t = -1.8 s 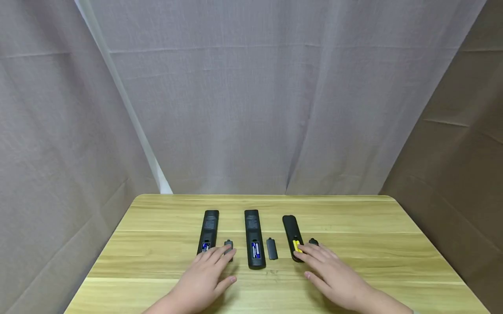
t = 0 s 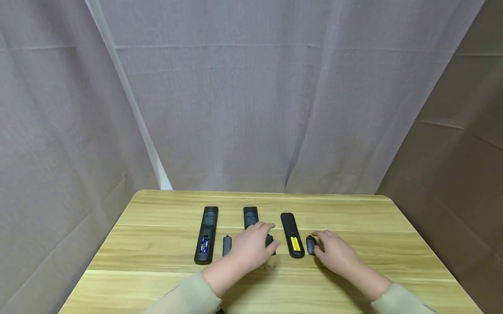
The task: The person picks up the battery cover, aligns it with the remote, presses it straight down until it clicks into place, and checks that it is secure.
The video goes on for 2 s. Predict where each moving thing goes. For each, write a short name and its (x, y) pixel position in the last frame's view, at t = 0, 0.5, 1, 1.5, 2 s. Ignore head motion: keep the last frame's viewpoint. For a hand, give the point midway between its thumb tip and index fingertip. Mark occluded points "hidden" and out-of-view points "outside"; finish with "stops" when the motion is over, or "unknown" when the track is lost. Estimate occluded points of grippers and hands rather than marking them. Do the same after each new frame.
left hand: (284, 232) (295, 227) (301, 225) (303, 227) (300, 223)

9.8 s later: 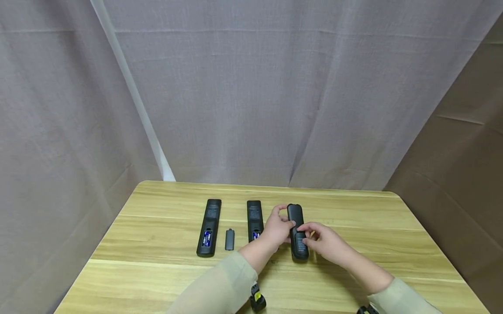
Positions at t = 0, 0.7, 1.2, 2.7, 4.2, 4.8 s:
right hand: (308, 234) (309, 234) (308, 234) (310, 233) (313, 223) (312, 222)

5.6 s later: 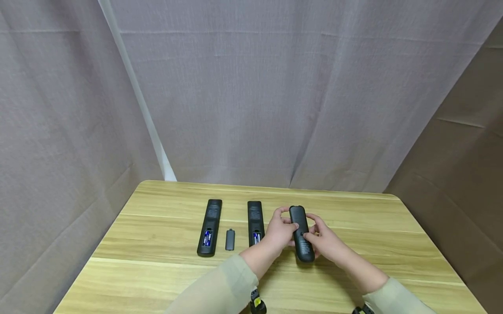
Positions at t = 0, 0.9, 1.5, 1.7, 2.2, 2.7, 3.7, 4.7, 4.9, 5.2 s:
left hand: (302, 214) (303, 214) (305, 215) (306, 216) (306, 216) (308, 216) (307, 216) (276, 217) stops
right hand: (312, 223) (320, 227) (327, 232) (328, 232) (330, 233) (329, 233) (327, 233) (312, 231) stops

